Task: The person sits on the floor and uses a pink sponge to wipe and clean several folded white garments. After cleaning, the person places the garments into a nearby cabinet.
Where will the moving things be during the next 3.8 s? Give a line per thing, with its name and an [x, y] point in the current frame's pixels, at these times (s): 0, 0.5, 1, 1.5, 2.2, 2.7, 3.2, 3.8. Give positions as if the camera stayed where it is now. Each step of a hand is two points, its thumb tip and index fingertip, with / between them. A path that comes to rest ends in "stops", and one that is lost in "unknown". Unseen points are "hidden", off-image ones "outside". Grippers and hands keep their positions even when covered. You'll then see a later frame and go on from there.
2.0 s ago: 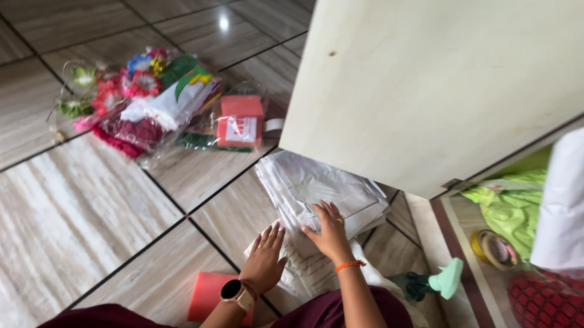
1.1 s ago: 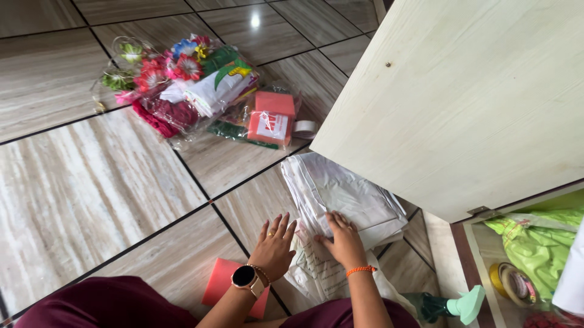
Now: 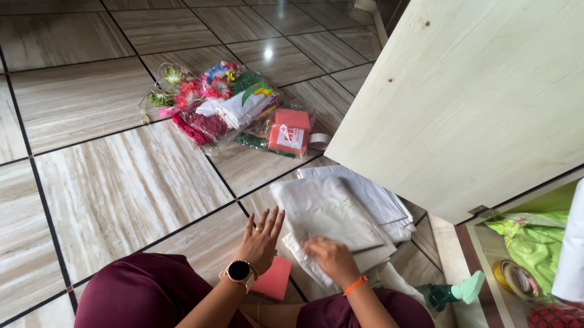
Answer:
pink sponge: [270, 277] [270, 277] [270, 277] [270, 277] [270, 277] [270, 277] [270, 277] [255, 265]
folded white garment: [330, 221] [317, 229] [323, 229] [320, 233] [321, 226] [317, 223] [320, 211] [295, 208]
left hand: [274, 252]/[281, 213] [273, 267]/[275, 233] [276, 259]/[257, 218] [274, 267]/[258, 228] [284, 264]/[262, 223] [283, 264]/[266, 222] [287, 243]/[286, 204] [241, 200]/[234, 192]
right hand: [310, 252]/[310, 251] [351, 236]/[361, 228] [340, 241]/[357, 224] [357, 232]/[368, 226] [369, 233]/[367, 234] [372, 230]/[366, 226] [346, 229]/[331, 205] [260, 297]/[260, 251]

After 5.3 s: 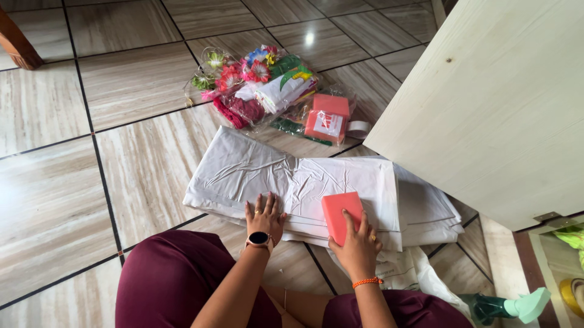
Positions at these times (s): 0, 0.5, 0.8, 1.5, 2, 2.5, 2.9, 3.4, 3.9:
pink sponge: [344, 217] [312, 205] [303, 183] [414, 211] [357, 186] [325, 242] [340, 175] [317, 188] [320, 246]
folded white garment: [294, 190] [295, 187] [290, 188] [287, 189] [280, 190] [283, 191] [284, 194] [281, 191] [284, 188]
right hand: [331, 241]/[346, 211] [299, 232]/[306, 196] [293, 207]/[296, 178] [392, 221]/[415, 202] [353, 207]/[360, 177] [338, 260]/[321, 230] [350, 186]/[345, 158] [326, 199]/[318, 174] [338, 248]/[311, 229]

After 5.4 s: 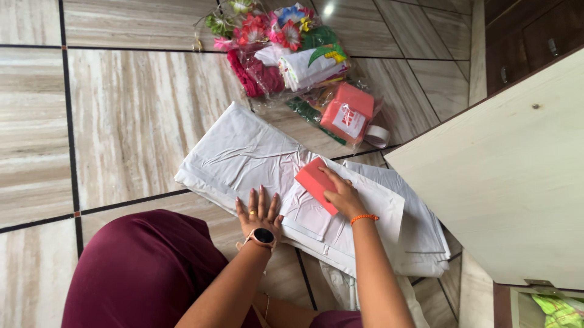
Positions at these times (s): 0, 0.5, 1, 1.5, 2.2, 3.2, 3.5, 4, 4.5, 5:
pink sponge: [319, 185] [308, 252] [316, 199] [297, 248] [257, 223] [267, 141] [194, 202] [241, 180] [350, 244] [389, 250]
folded white garment: [287, 184] [294, 191] [281, 190] [281, 190] [281, 190] [281, 190] [281, 190] [281, 190] [281, 190] [304, 190]
left hand: [281, 216]/[276, 193] [274, 195]/[277, 169] [302, 191]/[322, 157] [305, 165]/[314, 132] [345, 213]/[353, 204] [359, 234]/[366, 227] [362, 232]/[370, 223] [372, 239]/[380, 224] [343, 211]/[348, 191] [331, 230]/[336, 201]
right hand: [326, 194]/[320, 167] [322, 271]/[308, 237] [312, 203]/[315, 175] [307, 257]/[292, 228] [277, 232]/[268, 201] [268, 150]/[274, 124] [215, 224]/[197, 185] [252, 206]/[243, 169] [342, 251]/[344, 222] [398, 272]/[394, 234]

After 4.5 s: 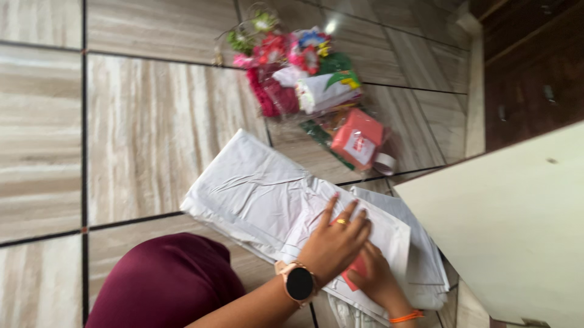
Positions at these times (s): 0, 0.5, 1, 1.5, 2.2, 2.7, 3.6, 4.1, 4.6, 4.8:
pink sponge: [354, 271] [396, 282] [378, 320] [394, 296] [459, 272] [331, 259] [294, 286] [272, 266] [231, 222] [236, 236]
folded white garment: [294, 219] [315, 214] [322, 210] [320, 212] [334, 217] [335, 213] [327, 212] [323, 212] stops
left hand: [358, 242]/[364, 222] [337, 256]/[346, 227] [338, 264]/[351, 233] [341, 269]/[350, 263] [335, 230]/[364, 218] [348, 224]/[368, 212] [343, 219]/[352, 220] [343, 219]/[351, 221] [348, 220]/[351, 223] [347, 222]/[346, 223]
right hand: [346, 278]/[349, 247] [404, 306]/[401, 266] outside/[376, 303] [408, 316]/[393, 280] [465, 293]/[464, 272] [337, 287]/[340, 250] [311, 292]/[292, 260] [281, 279]/[279, 234] [246, 248]/[228, 210] [236, 263]/[222, 228]

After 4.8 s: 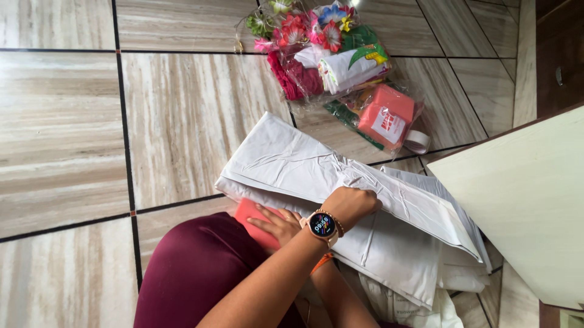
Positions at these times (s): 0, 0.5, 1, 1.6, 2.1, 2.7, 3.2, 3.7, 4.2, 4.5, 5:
pink sponge: [260, 224] [337, 255] [370, 237] [488, 247] [500, 231] [469, 228] [453, 260] [404, 243] [347, 251] [376, 234] [322, 265]
folded white garment: [338, 195] [331, 196] [345, 196] [349, 186] [354, 187] [359, 189] [356, 193] [344, 188] [340, 182] [341, 183] [344, 187]
left hand: [366, 207]/[365, 208] [358, 206]/[372, 202] [360, 213]/[378, 200] [361, 249]/[370, 224] [364, 231]/[385, 224] [352, 203]/[389, 192] [361, 197]/[393, 191] [355, 200]/[390, 192] [361, 208]/[384, 197] [357, 206]/[382, 194] [362, 198]/[375, 201]
right hand: [262, 249]/[247, 217] [340, 276]/[336, 239] [371, 266]/[381, 233] [508, 274]/[494, 232] [516, 249]/[498, 231] [465, 240]/[487, 225] [473, 287]/[470, 247] [414, 262]/[416, 229] [357, 270]/[356, 233] [389, 254]/[391, 220] [340, 285]/[323, 246]

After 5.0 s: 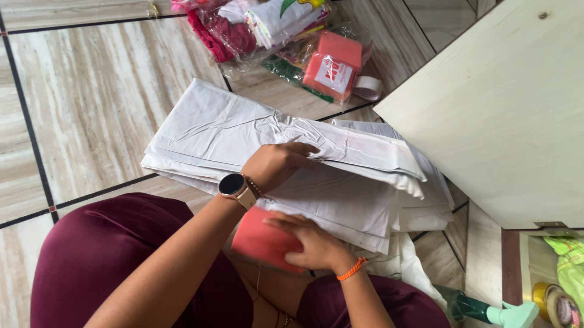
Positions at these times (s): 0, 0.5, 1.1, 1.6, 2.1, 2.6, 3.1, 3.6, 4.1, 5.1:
pink sponge: [268, 241] [276, 213] [221, 178] [214, 203] [232, 212] [307, 195] [357, 194] [313, 244] [404, 192] [445, 199]
folded white garment: [278, 157] [272, 155] [273, 159] [269, 154] [277, 152] [263, 149] [267, 152] [265, 143] [275, 143] [284, 153]
left hand: [298, 165]/[313, 167] [288, 183]/[319, 149] [298, 164]/[311, 155] [307, 159]/[311, 157] [311, 157]/[314, 160] [296, 157]/[308, 149] [290, 159]/[303, 143] [302, 193]/[308, 185] [311, 204]/[330, 187] [272, 135]/[280, 110]
right hand: [289, 258]/[267, 221] [287, 237]/[280, 200] [233, 197]/[233, 162] [224, 202]/[218, 164] [247, 230]/[240, 192] [305, 214]/[323, 184] [344, 206]/[367, 177] [310, 267]/[300, 214] [437, 188]/[409, 178] [498, 203]/[456, 165]

